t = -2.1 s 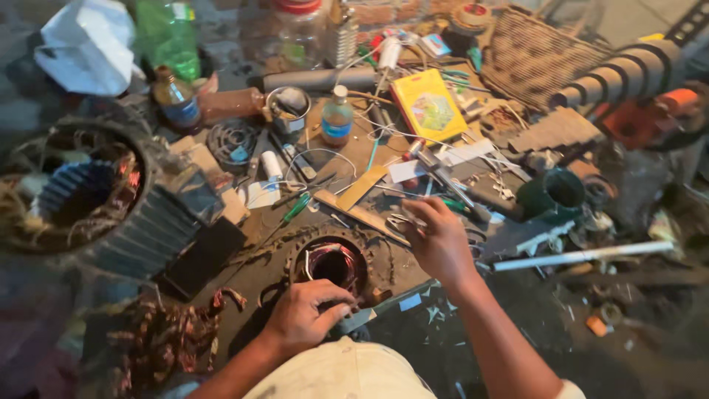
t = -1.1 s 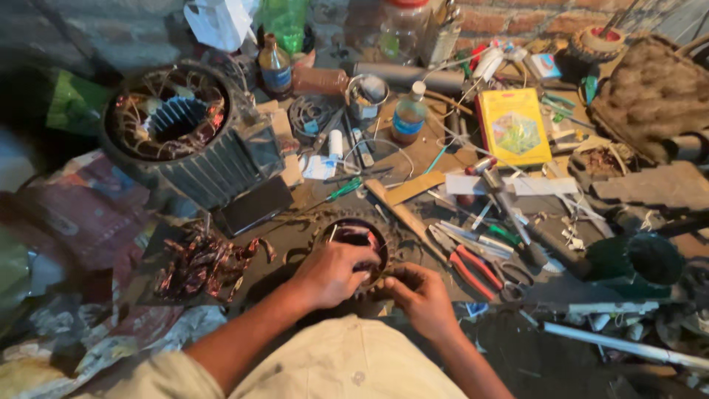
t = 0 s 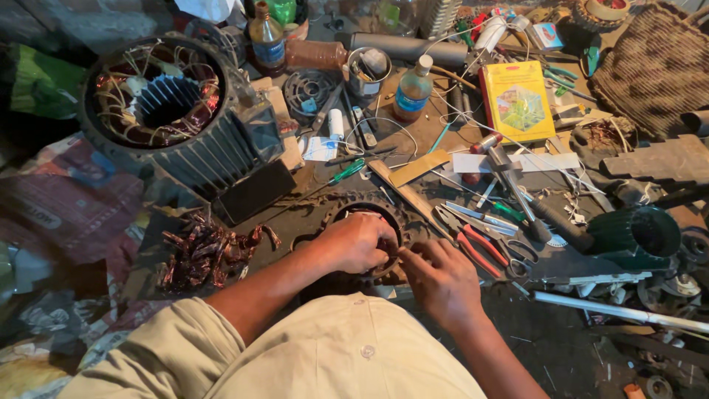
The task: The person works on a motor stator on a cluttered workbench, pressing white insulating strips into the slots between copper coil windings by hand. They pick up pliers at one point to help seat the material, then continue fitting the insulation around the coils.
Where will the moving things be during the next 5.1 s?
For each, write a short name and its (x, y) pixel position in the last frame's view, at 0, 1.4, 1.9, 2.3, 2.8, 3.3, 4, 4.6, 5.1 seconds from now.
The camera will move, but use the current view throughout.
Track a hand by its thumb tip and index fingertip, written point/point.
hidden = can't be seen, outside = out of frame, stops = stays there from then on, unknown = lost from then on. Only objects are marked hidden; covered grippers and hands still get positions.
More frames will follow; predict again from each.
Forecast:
right hand: (406, 270)/(402, 253) (415, 260)/(412, 251) (404, 248)/(406, 256) (407, 270)/(402, 252) (418, 254)/(426, 246) (404, 262)/(404, 256) (409, 252)/(407, 262) (410, 255)/(405, 265) (412, 271)/(416, 264)

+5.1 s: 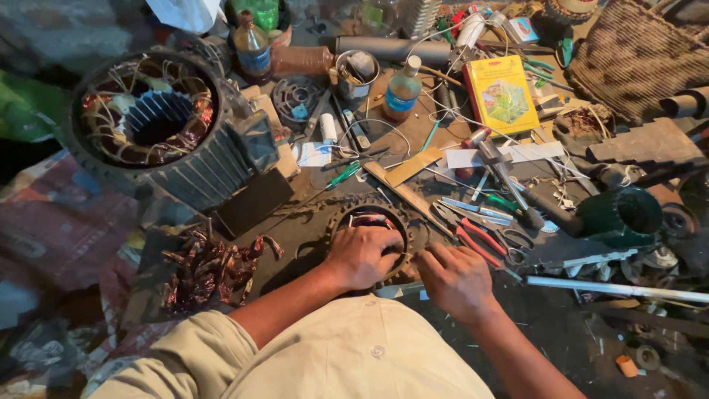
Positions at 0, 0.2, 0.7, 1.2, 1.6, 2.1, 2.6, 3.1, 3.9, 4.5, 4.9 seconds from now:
red-handled pliers: (472, 236) (472, 236) (472, 236) (472, 236) (472, 236) (472, 236) (472, 236) (472, 236) (466, 224) (509, 210) (452, 269)
left hand: (394, 257)/(400, 248) (395, 256)/(400, 248) (395, 255)/(402, 243) (370, 235)/(379, 224) (383, 258)/(387, 238) (383, 248)/(392, 246) (386, 255)/(397, 247) (383, 252)/(391, 249) (384, 255)/(389, 246) (383, 256)/(393, 247) (383, 254)/(386, 253)
right hand: (419, 268)/(422, 261) (410, 264)/(410, 261) (417, 265)/(419, 258) (413, 256)/(420, 260) (416, 257)/(418, 257) (415, 249)/(418, 246) (426, 249)/(426, 250) (409, 254)/(411, 268) (469, 234)/(476, 230) (522, 230)/(493, 207) (499, 301)/(459, 269)

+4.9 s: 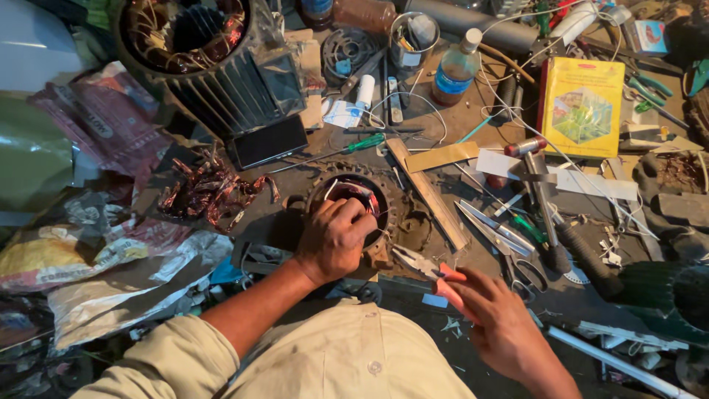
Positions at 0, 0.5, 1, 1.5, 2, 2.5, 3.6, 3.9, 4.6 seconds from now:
right hand: (480, 330)/(447, 280) (477, 318)/(448, 273) (461, 313)/(462, 265) (448, 315)/(447, 260) (453, 326)/(443, 272) (451, 332)/(444, 272) (461, 331)/(453, 274) (468, 306)/(446, 268) (446, 313)/(433, 277)

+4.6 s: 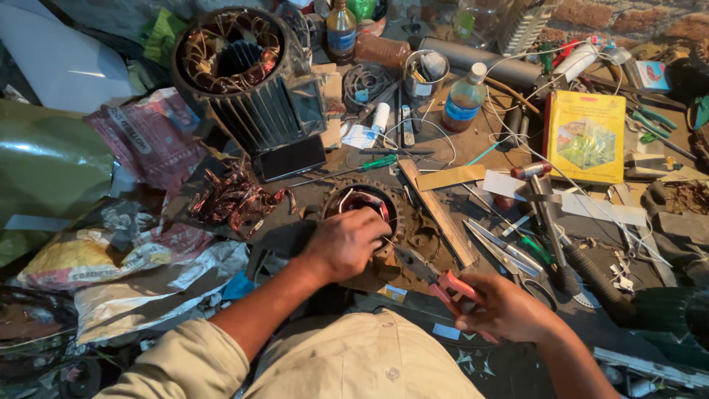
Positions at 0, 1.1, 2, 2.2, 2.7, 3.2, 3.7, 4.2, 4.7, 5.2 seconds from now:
red-handled pliers: (438, 280) (442, 269) (437, 271) (440, 276) (473, 283) (426, 286) (369, 250) (358, 237) (358, 233) (413, 203)
left hand: (375, 246)/(384, 236) (384, 239)/(395, 234) (395, 251)/(392, 238) (384, 240)/(395, 235) (384, 244)/(391, 234) (396, 237)/(395, 232) (399, 240)/(398, 236) (402, 245)/(402, 239) stops
right hand: (454, 328)/(442, 292) (489, 318)/(466, 279) (470, 324)/(473, 269) (485, 321)/(464, 284) (480, 335)/(503, 312) (437, 355)/(436, 331) (400, 349)/(402, 309) (398, 338)/(408, 295) (406, 335)/(411, 304) (472, 299)/(469, 261)

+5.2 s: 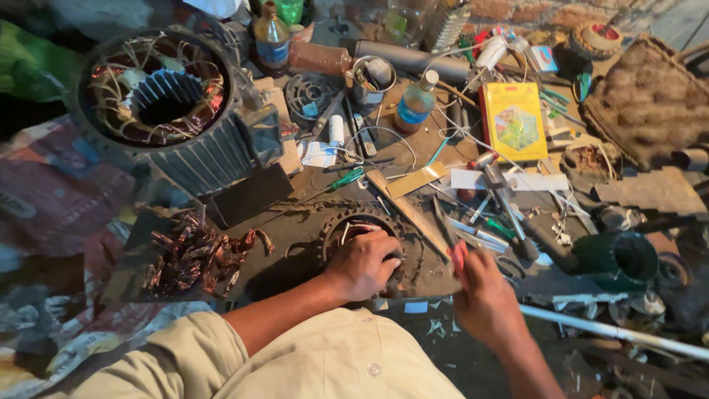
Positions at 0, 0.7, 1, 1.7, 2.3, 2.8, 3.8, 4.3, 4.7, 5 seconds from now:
red-handled pliers: (455, 249) (454, 225) (452, 242) (452, 243) (477, 255) stops
left hand: (396, 263)/(392, 258) (350, 269)/(352, 259) (368, 270)/(368, 262) (392, 260)/(384, 259) (392, 259)/(381, 252) (372, 258)/(377, 252) (368, 258)/(374, 254) (370, 264)/(374, 259) (375, 271)/(369, 254) (359, 278)/(352, 262)
right hand: (467, 292)/(457, 259) (454, 250)/(446, 231) (454, 263)/(448, 244) (443, 261)/(447, 242) (430, 273)/(434, 250) (405, 268)/(390, 257) (400, 262)/(386, 254) (449, 230)/(454, 224) (431, 238)/(436, 225) (406, 177)/(404, 164)

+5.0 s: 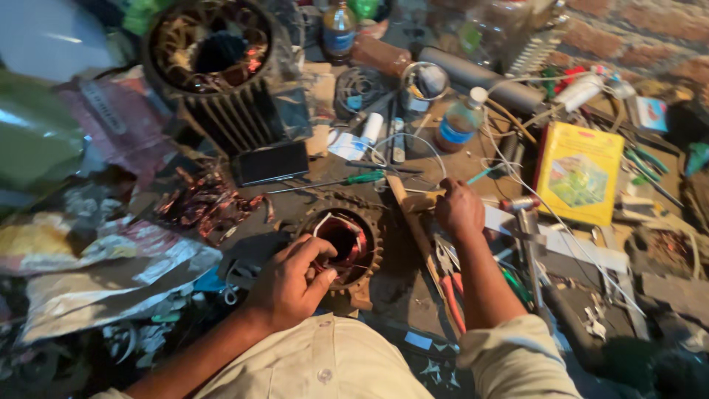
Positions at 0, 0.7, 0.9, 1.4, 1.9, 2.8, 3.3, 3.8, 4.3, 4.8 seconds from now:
long white insulating sleeve: (427, 144) (376, 198) (397, 335) (613, 381) (565, 340) (445, 360) (426, 384) (423, 390) (429, 380) (433, 372)
left hand: (330, 274)/(329, 256) (375, 243)/(377, 236) (423, 191)/(430, 197) (439, 299)/(443, 293) (351, 229)/(357, 228) (401, 341)/(408, 322) (407, 359)/(416, 342) (405, 362)/(413, 349) (409, 353)/(412, 341) (404, 341)/(405, 328)
right hand: (437, 199)/(440, 184) (464, 277)/(457, 259) (487, 369)/(476, 353) outside outside (460, 343)/(457, 339) (423, 354)/(423, 345) (423, 362)/(421, 348) (421, 354)/(420, 344) (420, 348)/(421, 336)

